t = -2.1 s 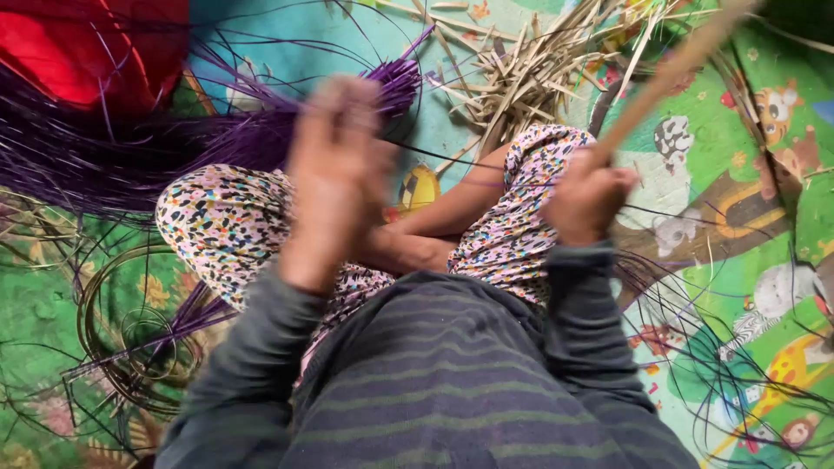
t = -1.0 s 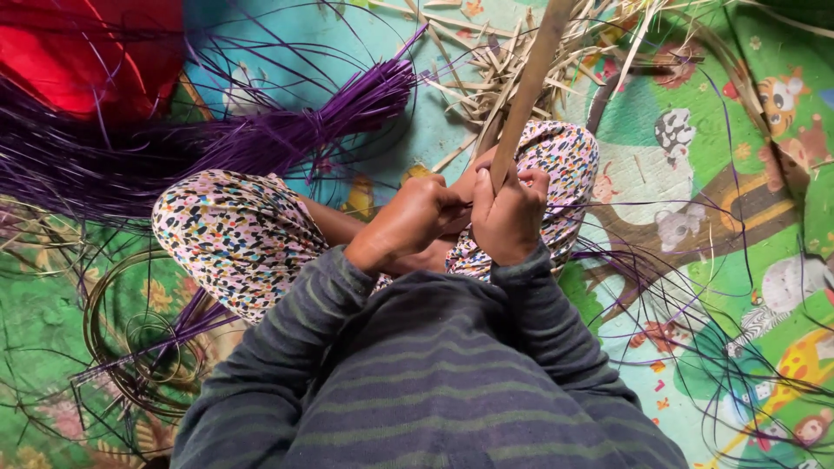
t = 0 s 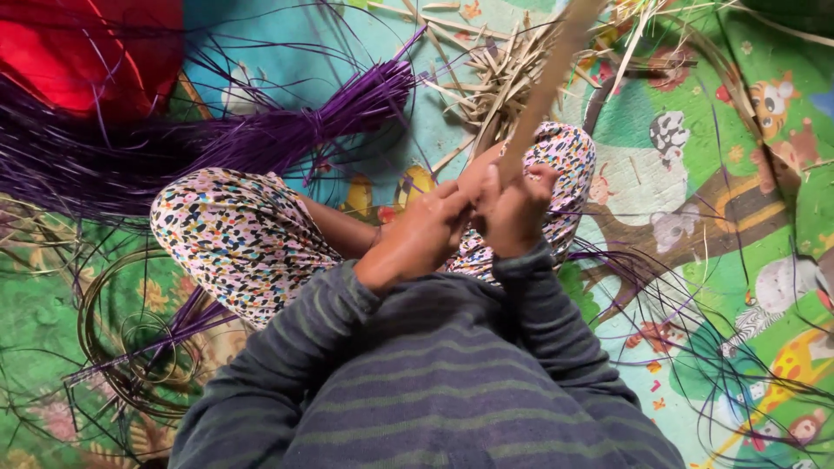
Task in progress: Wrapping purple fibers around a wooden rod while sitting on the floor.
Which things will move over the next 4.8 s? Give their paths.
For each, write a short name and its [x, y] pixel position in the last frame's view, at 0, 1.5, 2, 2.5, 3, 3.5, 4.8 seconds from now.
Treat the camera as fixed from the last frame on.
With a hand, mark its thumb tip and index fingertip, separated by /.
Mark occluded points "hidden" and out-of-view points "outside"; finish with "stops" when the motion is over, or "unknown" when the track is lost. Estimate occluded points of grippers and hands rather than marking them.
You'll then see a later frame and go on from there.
flat wooden stick: [541, 98] [526, 147] [487, 129] [668, 86] [745, 122] [505, 193] [650, 108]
thin purple fiber strand: [473, 208] [465, 214] [449, 228] [495, 227] [347, 195] [454, 208] [469, 222]
left hand: [474, 214]/[471, 214] [453, 224]/[443, 225] [460, 231]/[450, 232] [448, 261]/[439, 270] [345, 204]/[355, 218] [444, 211]/[446, 221] [421, 235]/[414, 229]
right hand: [492, 169]/[499, 169] [479, 200]/[470, 221] [453, 204]/[461, 215] [597, 140]/[578, 161] [709, 132]/[692, 141] [462, 221]/[466, 207] [585, 179]/[578, 190]

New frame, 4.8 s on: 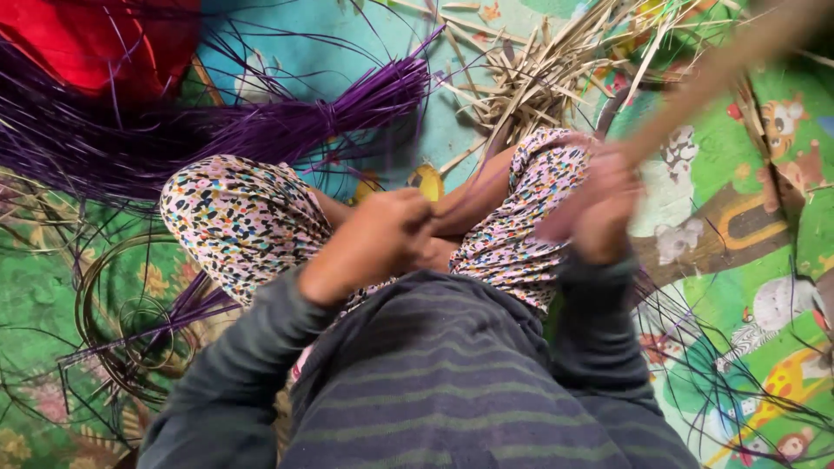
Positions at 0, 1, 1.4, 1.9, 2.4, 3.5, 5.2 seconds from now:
flat wooden stick: [671, 117] [680, 90] [521, 122] [412, 147] [420, 142] [701, 85] [729, 136]
thin purple fiber strand: [482, 221] [392, 264] [406, 249] [422, 232] [427, 227] [444, 216] hidden
left hand: [433, 232]/[427, 226] [240, 368]/[227, 369] [254, 294]/[245, 284] [424, 253]/[420, 250] [436, 238]/[430, 243] [334, 275]/[327, 278] unknown
right hand: [600, 185]/[593, 196] [622, 125]/[608, 144] [485, 162]/[505, 183] [422, 207]/[431, 210] [427, 199]/[438, 208] [657, 111]/[640, 135] [670, 139]/[687, 122]

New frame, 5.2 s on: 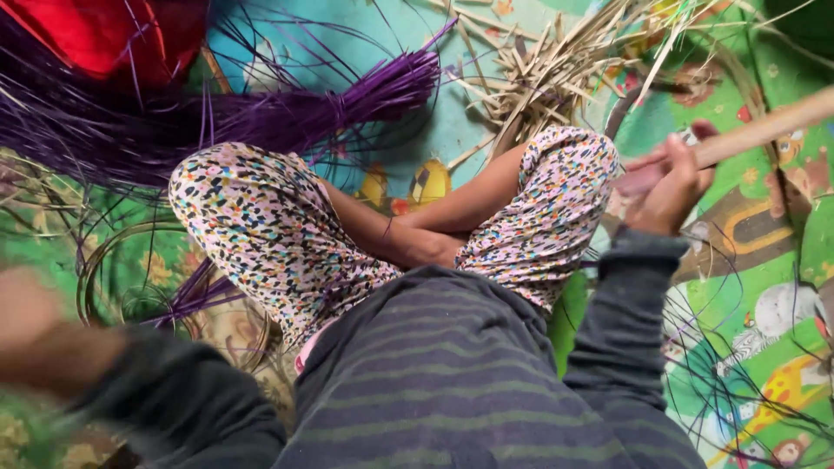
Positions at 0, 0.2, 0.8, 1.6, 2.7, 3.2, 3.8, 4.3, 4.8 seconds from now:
flat wooden stick: [736, 141] [657, 226] [664, 177] [750, 185] [561, 103] [715, 124] [578, 119] [440, 111] [487, 88]
thin purple fiber strand: hidden hidden [502, 229] [26, 219] [476, 248] hidden hidden hidden hidden
flat purple fiber strip: hidden hidden hidden hidden hidden hidden hidden [337, 148] [379, 140]
right hand: [677, 142]/[694, 126] [584, 221]/[546, 208] [558, 186]/[530, 190] [746, 169]/[713, 169] [509, 164]/[506, 190] [665, 149]/[647, 155] [518, 170]/[518, 161] [402, 151]/[400, 160] [435, 111]/[434, 107]

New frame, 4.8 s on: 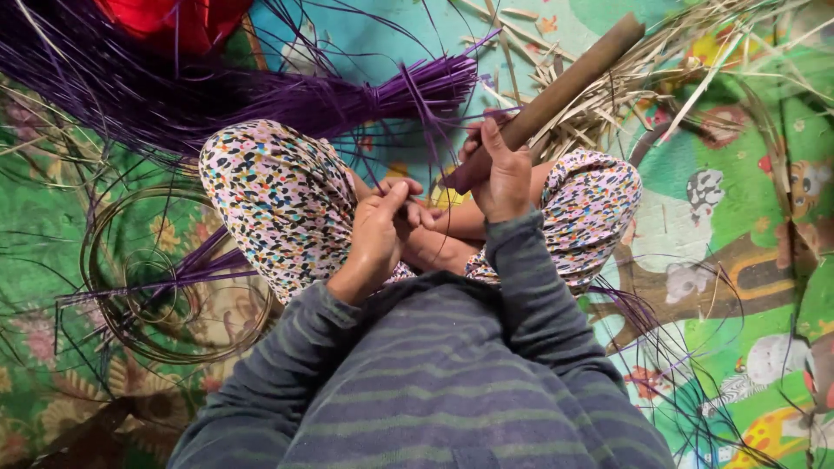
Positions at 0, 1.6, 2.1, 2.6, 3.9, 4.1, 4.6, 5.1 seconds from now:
flat wooden stick: [545, 104] [651, 151] [729, 184] [600, 140] [514, 107] [474, 112] [662, 113] [784, 207]
flat purple fiber strip: [427, 137] [471, 158] [392, 202] [429, 194] [466, 214] [463, 217] [496, 242] [462, 246]
left hand: [401, 184]/[416, 189] [476, 204]/[472, 193] unknown
right hand: [489, 118]/[487, 114] [602, 157]/[581, 157] [702, 167]/[683, 157] [504, 170]/[499, 173] [474, 177]/[474, 189] [461, 175]/[477, 196] [603, 149]/[603, 165] [761, 193]/[741, 206]

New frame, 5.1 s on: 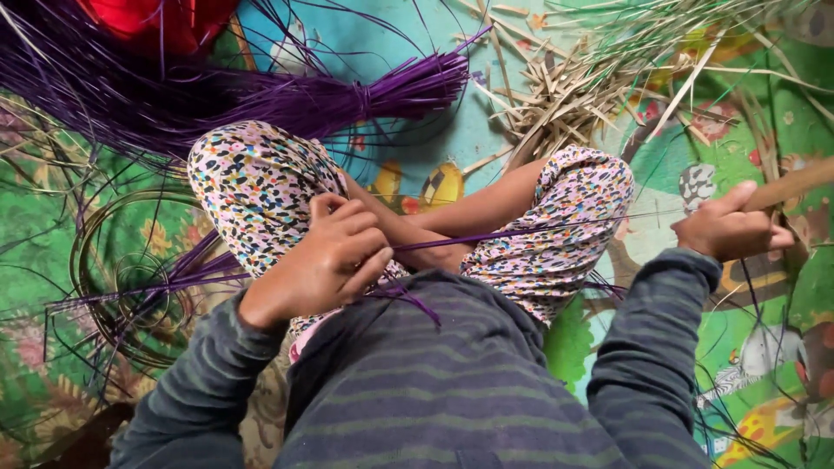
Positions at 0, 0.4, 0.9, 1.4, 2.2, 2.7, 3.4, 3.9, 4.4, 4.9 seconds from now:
flat wooden stick: [775, 193] [558, 126] [583, 106] [754, 164] [551, 205] [747, 185] [527, 132] [519, 128] [724, 140] [681, 178]
flat purple fiber strip: [456, 241] [472, 229] [481, 238] [468, 260] [453, 244] [447, 265] [452, 251] [455, 252] [448, 254] [455, 208]
left hand: [392, 250]/[375, 262] [472, 224]/[459, 219] [475, 249]/[459, 250] [411, 280]/[393, 290] [461, 215]/[461, 237] [429, 267]/[417, 287] [459, 239]/[443, 228] [456, 243]/[434, 243] [405, 276]/[380, 282] [426, 214]/[429, 240]
right hand: [753, 180]/[733, 193] [517, 188]/[497, 182] [534, 164]/[525, 174] [713, 165]/[689, 178] [503, 202]/[487, 201] [712, 176]/[721, 171] [477, 210]/[465, 203] [466, 187]/[476, 182] [666, 162]/[672, 168] [583, 198]/[579, 172]

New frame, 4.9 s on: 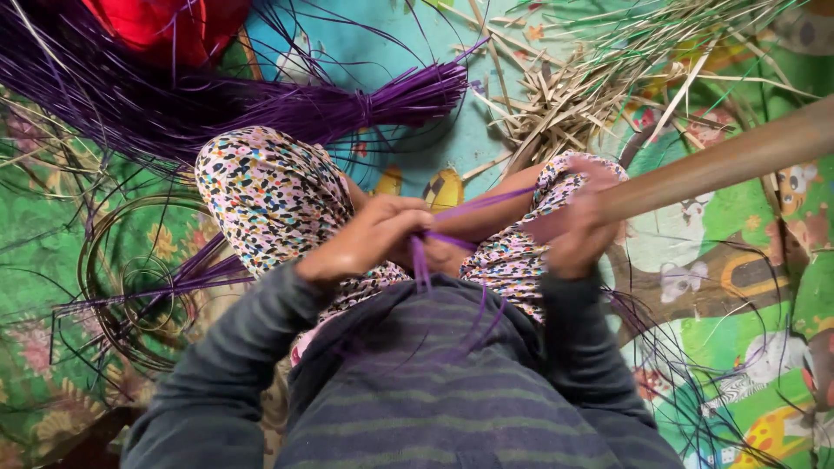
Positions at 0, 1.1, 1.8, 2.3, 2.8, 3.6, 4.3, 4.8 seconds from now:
flat wooden stick: [678, 180] [742, 197] [551, 142] [534, 142] [500, 130] [710, 133] [522, 145] [664, 240]
flat purple fiber strip: [456, 211] [443, 243] [442, 199] [441, 218] [452, 238] [423, 192] [474, 229] [486, 209]
left hand: [427, 216]/[430, 242] [380, 254]/[378, 259] [418, 206]/[413, 210] [436, 213]/[421, 216] [449, 231]/[434, 225] [244, 201]/[221, 212] [461, 244]/[463, 244] [468, 223]/[470, 218]
right hand: [582, 200]/[577, 175] [713, 191]/[696, 198] [506, 185]/[494, 210] [482, 205]/[463, 209] [451, 190]/[459, 185] [636, 162]/[637, 161] [480, 220]/[476, 219] [557, 215]/[558, 200]

